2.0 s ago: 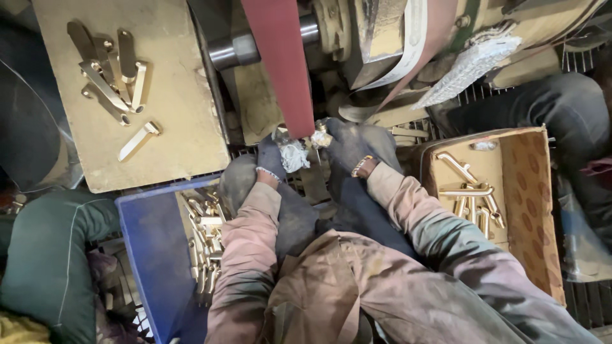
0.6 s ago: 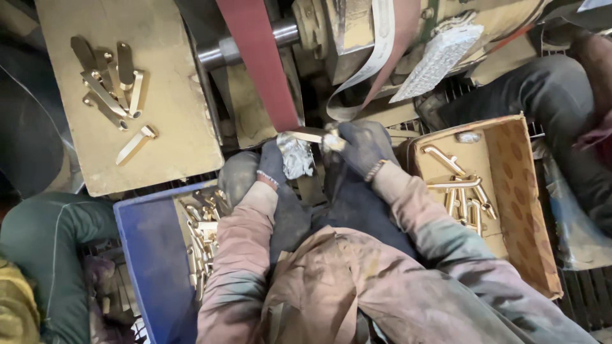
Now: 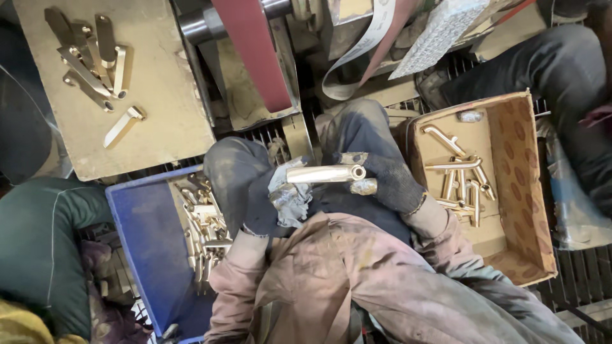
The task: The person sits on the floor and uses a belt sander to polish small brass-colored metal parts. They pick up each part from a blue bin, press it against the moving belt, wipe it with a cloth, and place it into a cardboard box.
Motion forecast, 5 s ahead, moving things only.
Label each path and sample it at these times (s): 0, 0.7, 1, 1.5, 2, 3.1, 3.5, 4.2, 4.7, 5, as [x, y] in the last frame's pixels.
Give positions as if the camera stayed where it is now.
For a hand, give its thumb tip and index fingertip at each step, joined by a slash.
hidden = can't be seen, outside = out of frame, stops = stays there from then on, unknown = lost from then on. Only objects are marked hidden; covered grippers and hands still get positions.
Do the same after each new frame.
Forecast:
brass lever handle: [325, 174] [300, 118] [296, 112] [289, 114] [288, 117] [309, 166] [308, 170] [296, 143] [297, 136] [295, 136]
tattered light blue cloth: [290, 198] [280, 142] [282, 138] [276, 139] [276, 142] [280, 197] [281, 197] [279, 150] [282, 141] [281, 140]
left hand: [291, 185]/[297, 163] [279, 122]/[284, 118] [273, 120]/[280, 111] [266, 121]/[273, 114] [267, 121]/[272, 118] [258, 177]/[251, 161] [273, 184]/[268, 168] [285, 137]/[283, 124] [286, 125]/[289, 121] [284, 124]/[286, 119]
right hand: [351, 188]/[347, 157] [325, 119]/[330, 119] [319, 105]/[317, 108] [308, 106]/[305, 110] [305, 108]/[308, 109] [328, 167]/[316, 141] [326, 177]/[316, 150] [300, 166]/[306, 150] [296, 158]/[300, 144] [301, 153]/[294, 146]

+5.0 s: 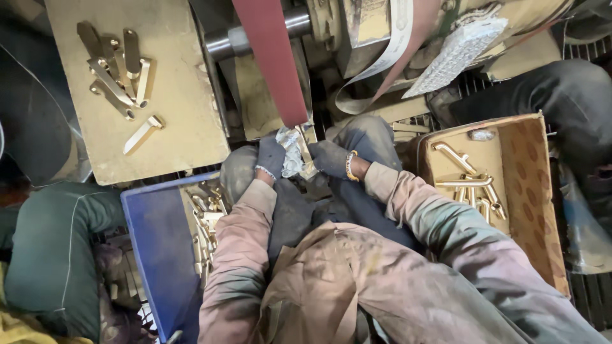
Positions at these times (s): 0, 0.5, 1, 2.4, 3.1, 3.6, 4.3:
brass lever handle: [304, 150] [308, 193] [293, 204] [219, 236] hidden hidden hidden
brass lever handle: [142, 135] [142, 135] [142, 135] [142, 135] [142, 135] [142, 135] [147, 156]
tattered light blue cloth: [290, 153] [292, 209] [282, 221] [228, 247] [224, 238] [132, 157] [147, 177]
left hand: [294, 137]/[296, 132] [300, 205]/[294, 186] [274, 209]/[268, 190] [219, 236]/[214, 239] [210, 224]/[208, 221] [136, 157]/[126, 155] [148, 175]/[138, 165]
right hand: [310, 168]/[303, 160] [314, 195]/[310, 185] [306, 212]/[301, 194] [313, 183]/[313, 170] stops

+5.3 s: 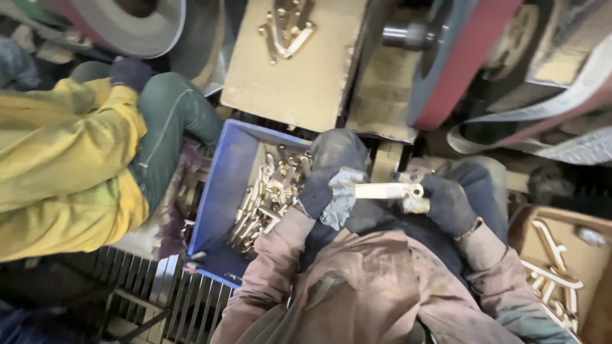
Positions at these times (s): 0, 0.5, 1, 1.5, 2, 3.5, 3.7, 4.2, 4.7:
brass lever handle: [384, 191] [417, 170] [407, 181] [411, 145] [409, 133] [414, 191] [418, 187] [430, 153] [433, 143]
tattered light blue cloth: [340, 199] [332, 188] [373, 188] [377, 155] [378, 144] [378, 196] [378, 194] [397, 158] [399, 151]
left hand: [346, 185]/[353, 176] [342, 196]/[336, 161] [369, 162]/[371, 143] [382, 141]/[391, 134] [384, 125]/[387, 124] [371, 168]/[374, 151] [373, 169]/[376, 152] [409, 145]/[416, 143] [407, 134]/[414, 131]
right hand: [404, 201]/[403, 181] [442, 179]/[437, 163] [428, 196]/[426, 172] [433, 157]/[437, 143] [433, 138]/[430, 134] [432, 211]/[432, 186] [433, 209]/[438, 185] [440, 168]/[458, 161] [448, 148]/[463, 139]

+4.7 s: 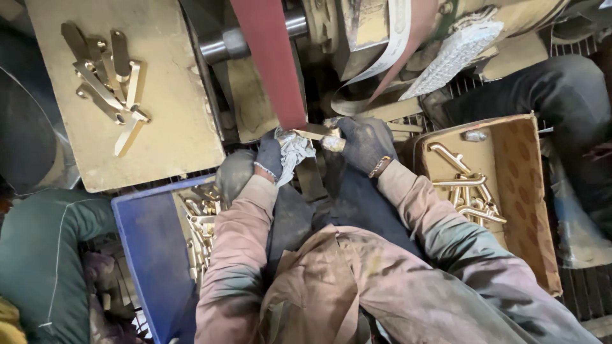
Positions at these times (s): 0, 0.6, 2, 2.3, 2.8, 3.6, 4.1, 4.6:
brass lever handle: [314, 134] [298, 133] [302, 137] [308, 130] [303, 137] [321, 180] [319, 189] [322, 195]
tattered light blue cloth: [293, 153] [283, 155] [289, 156] [295, 152] [290, 156] [292, 205] [292, 215] [295, 223]
left hand: [290, 134]/[295, 128] [274, 132]/[284, 127] [279, 133]/[285, 127] [282, 129]/[288, 124] [281, 131]/[287, 128] [291, 188]/[299, 182] [232, 233]/[238, 237] [261, 235]/[270, 231]
right hand: [323, 140]/[331, 123] [308, 134]/[318, 123] [315, 130]/[317, 131] [325, 127]/[325, 124] [318, 128]/[318, 128] [347, 190]/[342, 166] [345, 200]/[338, 170] [343, 205]/[337, 175]

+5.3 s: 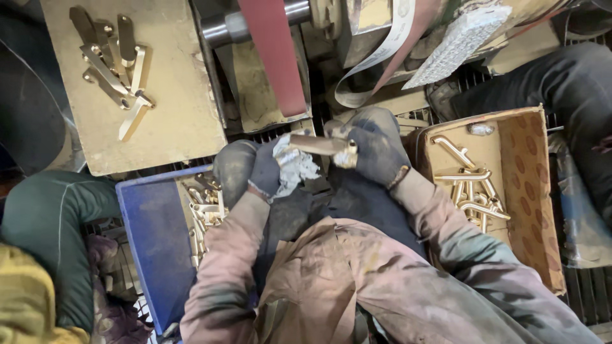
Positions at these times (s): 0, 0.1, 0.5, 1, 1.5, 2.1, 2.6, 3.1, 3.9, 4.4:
brass lever handle: [320, 145] [322, 133] [318, 123] [310, 149] [306, 145] [306, 150] [291, 187] [187, 204] [217, 216] hidden
tattered light blue cloth: [295, 166] [297, 157] [299, 146] [293, 158] [292, 151] [289, 157] [279, 203] [194, 222] [222, 226] [189, 201]
left hand: [295, 152]/[299, 137] [296, 139]/[302, 130] [295, 126]/[302, 123] [295, 142]/[298, 131] [296, 131]/[298, 125] [295, 142]/[295, 130] [288, 197]/[282, 176] [166, 222]/[161, 211] [209, 225]/[211, 225] [166, 193]/[163, 188]
right hand: [336, 160]/[341, 139] [335, 144]/[341, 122] [336, 122]/[345, 122] [318, 168]/[323, 154] [307, 164]/[312, 151] [313, 167]/[312, 155] [302, 200]/[305, 185] [308, 171]/[311, 161] stops

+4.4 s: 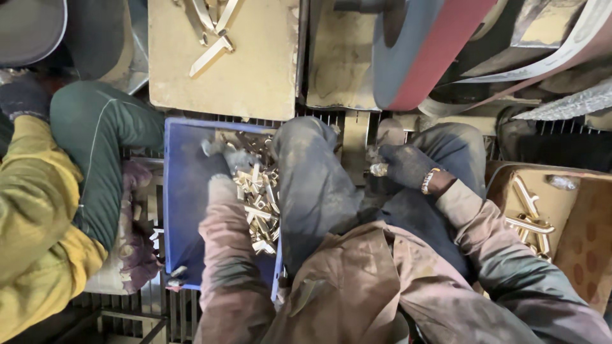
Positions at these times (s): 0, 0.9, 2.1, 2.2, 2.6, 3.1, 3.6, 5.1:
brass lever handle: [210, 56] [219, 100] [387, 167] [388, 166] [373, 180] [369, 169] [364, 122] [389, 189]
tattered light blue cloth: [235, 160] [223, 126] [313, 200] [315, 206] [327, 192] [347, 189] [344, 142] [370, 212]
left hand: [217, 145]/[214, 139] [209, 108]/[199, 95] [320, 198]/[296, 169] [321, 208]/[303, 176] [331, 188]/[333, 169] [345, 176]/[348, 160] [348, 127]/[352, 115] [369, 200]/[375, 176]
right hand: [375, 169]/[386, 160] [376, 171]/[375, 158] [421, 180]/[413, 161] [423, 177]/[413, 161] [405, 197]/[402, 171] [407, 182]/[404, 156] [400, 126]/[396, 116] [426, 200]/[426, 170]

